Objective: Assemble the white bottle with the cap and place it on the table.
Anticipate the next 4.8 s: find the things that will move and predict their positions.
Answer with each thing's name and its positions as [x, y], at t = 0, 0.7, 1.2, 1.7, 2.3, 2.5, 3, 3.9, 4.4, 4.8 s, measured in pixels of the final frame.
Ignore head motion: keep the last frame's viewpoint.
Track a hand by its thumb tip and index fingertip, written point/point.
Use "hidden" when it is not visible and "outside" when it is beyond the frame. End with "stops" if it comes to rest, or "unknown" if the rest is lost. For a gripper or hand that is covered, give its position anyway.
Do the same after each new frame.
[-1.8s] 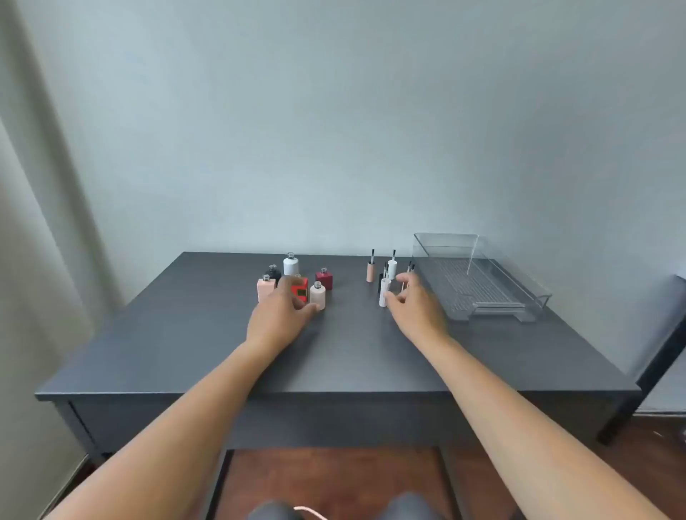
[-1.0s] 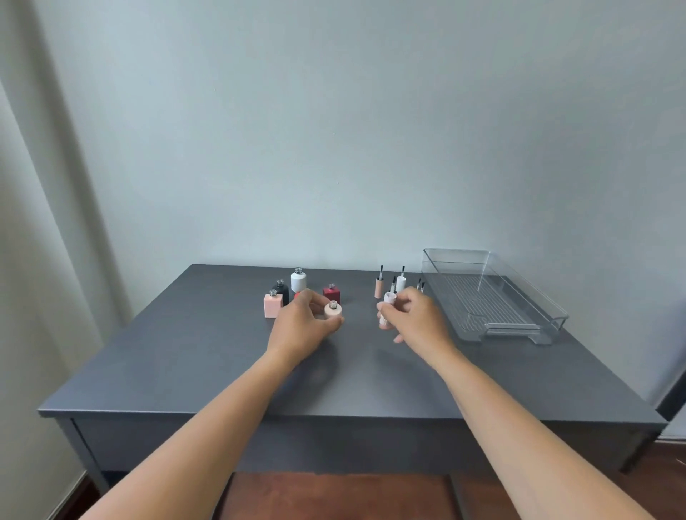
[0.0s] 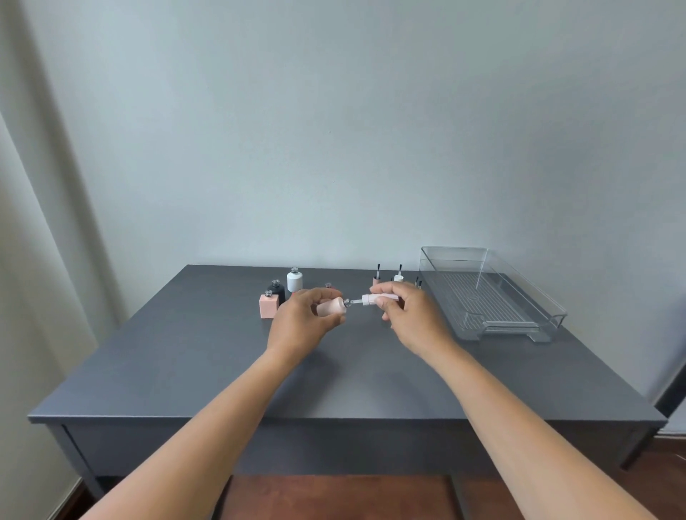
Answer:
pinkish-white round nail polish bottle: [332, 308] [344, 311] [350, 312] [346, 312] [344, 315] [345, 316] [346, 317] [349, 317] [351, 323] [354, 333]
pinkish-white brush cap: [378, 299] [376, 302] [381, 307] [375, 305] [375, 309] [375, 311] [377, 312] [379, 313] [381, 323] [381, 334]
left hand: [345, 316]/[343, 295] [349, 321]/[349, 303] [353, 325]/[354, 303] [349, 323]/[350, 303] [348, 327]/[349, 307] [350, 328]/[350, 307] [350, 328]/[352, 306] [352, 328]/[353, 305] [352, 329]/[358, 309] [353, 334]/[358, 318]
right hand: [382, 299]/[370, 291] [389, 302]/[380, 293] [392, 275]/[388, 315] [383, 294]/[384, 303] [379, 311]/[380, 303] [378, 296]/[382, 316] [380, 315]/[379, 306] [384, 313]/[378, 314] [379, 323]/[377, 321] [381, 331]/[376, 337]

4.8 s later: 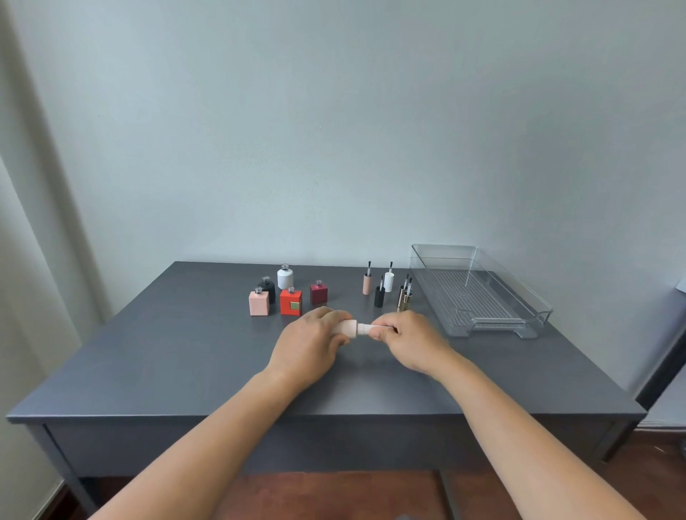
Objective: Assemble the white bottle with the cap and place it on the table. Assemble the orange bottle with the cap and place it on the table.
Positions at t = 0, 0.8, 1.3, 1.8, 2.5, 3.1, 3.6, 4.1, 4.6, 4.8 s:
pinkish-white brush cap: [372, 330] [343, 305] [339, 311] stops
orange square nail polish bottle: [290, 303] [290, 303] [290, 303] [290, 303] [305, 280] [315, 265] [316, 268] [321, 270] stops
gold brush cap: [401, 303] [401, 303] [400, 303] [395, 290] [382, 269] [364, 260] [356, 261] [352, 266] stops
left hand: [344, 331]/[349, 314] [343, 333]/[337, 327] [346, 343]/[337, 331] [289, 306]/[280, 280] [313, 285]/[298, 279] [321, 275]/[319, 262] [322, 279]/[331, 264] [328, 282]/[328, 265] stops
right hand: [371, 327]/[366, 334] [407, 292]/[406, 295] [401, 303]/[407, 312] [387, 288]/[393, 298] [379, 274]/[384, 270] [371, 253]/[367, 257] [366, 258]/[353, 253] [359, 241]/[372, 276] [358, 267]/[360, 269] [359, 250]/[366, 277]

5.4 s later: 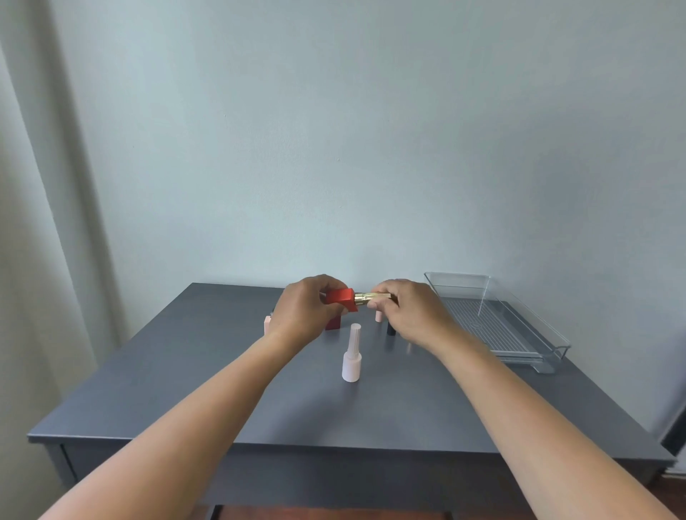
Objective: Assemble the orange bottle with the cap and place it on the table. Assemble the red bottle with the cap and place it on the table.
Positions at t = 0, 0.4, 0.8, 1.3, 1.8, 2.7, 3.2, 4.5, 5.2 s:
orange square nail polish bottle: [340, 299] [341, 300] [345, 300] [347, 295] [324, 329] [326, 359] stops
gold brush cap: [370, 298] [370, 298] [371, 298] [373, 292] [332, 307] [327, 330] stops
dark red square nail polish bottle: [333, 323] [333, 323] [333, 323] [333, 323] [333, 323] [333, 323] [333, 323] [326, 279] [335, 285]
rose-gold brush cap: hidden hidden hidden [414, 328] [414, 328] [413, 320] [404, 304] [375, 275] [372, 277]
left hand: [343, 309]/[348, 296] [342, 306]/[347, 291] [344, 303]/[348, 290] [351, 299]/[350, 284] [331, 333]/[322, 323] [312, 358]/[316, 329] [329, 319]/[323, 299] [330, 291]/[335, 276] [338, 297]/[342, 282]
right hand: [372, 300]/[369, 303] [371, 299]/[365, 296] [373, 295]/[371, 302] [373, 289]/[371, 296] [428, 308]/[425, 317] [415, 323]/[419, 332] [401, 309]/[407, 310] [380, 274]/[376, 269] [381, 278]/[378, 266]

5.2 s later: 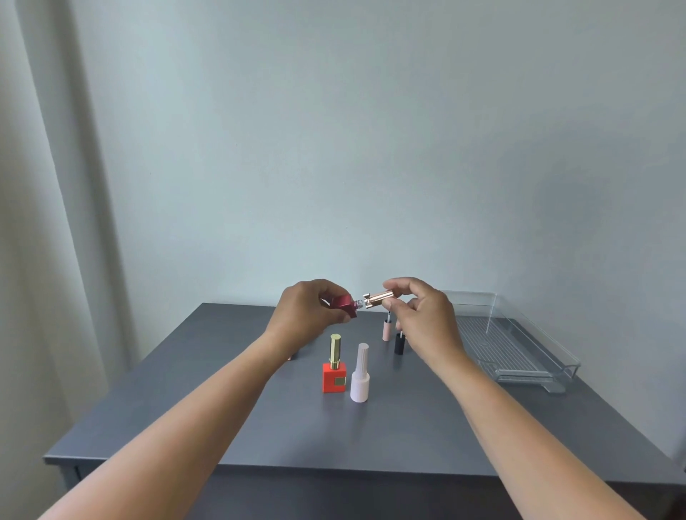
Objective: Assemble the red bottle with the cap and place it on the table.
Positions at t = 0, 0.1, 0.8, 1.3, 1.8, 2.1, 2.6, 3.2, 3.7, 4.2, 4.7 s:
dark red square nail polish bottle: [343, 306] [345, 305] [349, 314] [350, 309] [348, 310] [347, 313] [347, 314] [346, 309] [317, 319] [317, 398] [328, 402]
rose-gold brush cap: [378, 298] [377, 300] [379, 306] [379, 309] [375, 309] [375, 310] [374, 314] [372, 310] [337, 302] [315, 373] [329, 378]
left hand: [346, 317]/[349, 302] [349, 317]/[353, 303] [352, 319]/[358, 303] [357, 319]/[359, 299] [354, 318]/[356, 302] [354, 320]/[357, 304] [352, 320]/[356, 304] [350, 311]/[351, 296] [324, 324]/[332, 310] [319, 409]/[308, 391] [332, 414]/[323, 393]
right hand: [387, 299]/[384, 287] [384, 298]/[381, 289] [386, 307]/[381, 298] [390, 279]/[388, 322] [382, 287]/[386, 323] [372, 313]/[372, 297] [371, 309]/[369, 302] [372, 305]/[369, 312] [393, 292]/[389, 295] [394, 348]/[405, 345] [394, 346]/[398, 348]

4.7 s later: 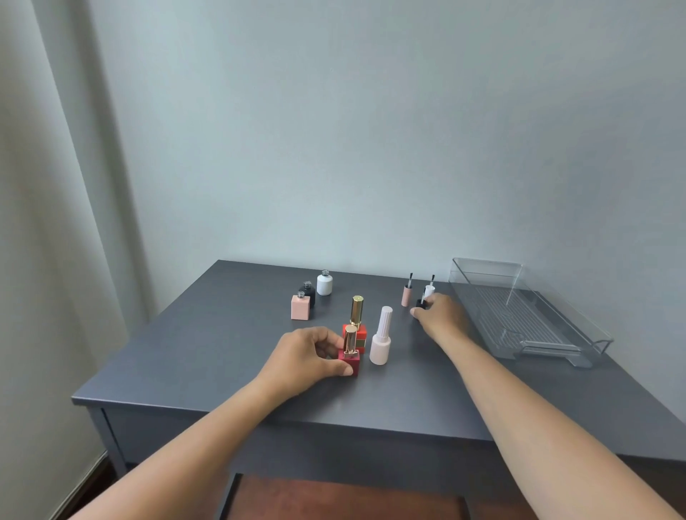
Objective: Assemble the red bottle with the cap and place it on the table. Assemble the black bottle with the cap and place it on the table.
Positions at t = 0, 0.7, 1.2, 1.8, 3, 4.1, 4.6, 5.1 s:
black nail polish bottle: [309, 294] [309, 294] [312, 291] [332, 256] [343, 270] [355, 270] [352, 269] [347, 273]
black brush cap: [420, 308] [416, 298] [418, 299] [422, 282] [391, 264] [388, 265] [381, 264] [378, 268]
left hand: [352, 374]/[344, 354] [310, 273]/[292, 266] [316, 297]/[300, 301] [337, 266]/[331, 252] [353, 284]/[351, 258] [359, 289]/[356, 262] [356, 288]/[353, 260] [354, 290]/[348, 264]
right hand: [415, 311]/[419, 314] [408, 300]/[410, 299] [410, 301]/[411, 302] [420, 285]/[408, 288] [397, 268]/[388, 252] [399, 231]/[398, 292] [385, 250]/[388, 265] [379, 270]/[382, 250]

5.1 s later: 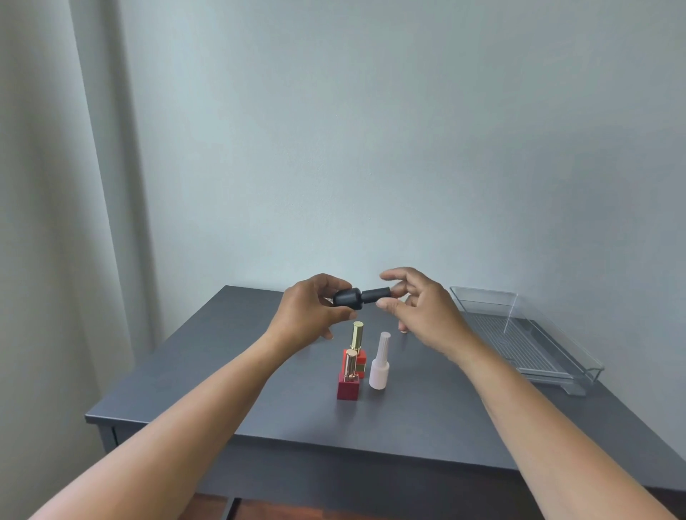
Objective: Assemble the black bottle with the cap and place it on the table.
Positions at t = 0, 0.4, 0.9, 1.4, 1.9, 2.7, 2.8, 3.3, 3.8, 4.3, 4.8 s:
black nail polish bottle: [347, 299] [353, 299] [353, 301] [350, 301] [351, 302] [352, 299] [351, 297] [343, 307] [323, 336] [324, 365] [325, 365]
black brush cap: [376, 295] [380, 297] [379, 298] [380, 299] [381, 299] [381, 299] [379, 297] [364, 295] [327, 317] [327, 345] [327, 345]
left hand: [354, 316]/[349, 291] [359, 315]/[355, 291] [359, 317]/[355, 292] [357, 317]/[353, 294] [358, 315]/[354, 291] [355, 312]/[353, 284] [354, 310]/[352, 284] [356, 315]/[351, 296] [328, 347]/[324, 330] [327, 376]/[323, 359] [327, 379]/[324, 351]
right hand: [377, 297]/[380, 279] [387, 275]/[393, 311] [385, 293]/[381, 295] [379, 302]/[377, 279] [374, 308]/[371, 285] [378, 296]/[370, 299] [376, 292]/[368, 295] [370, 286]/[367, 281] [419, 307]/[412, 308] [401, 323]/[414, 323] [402, 321]/[400, 332]

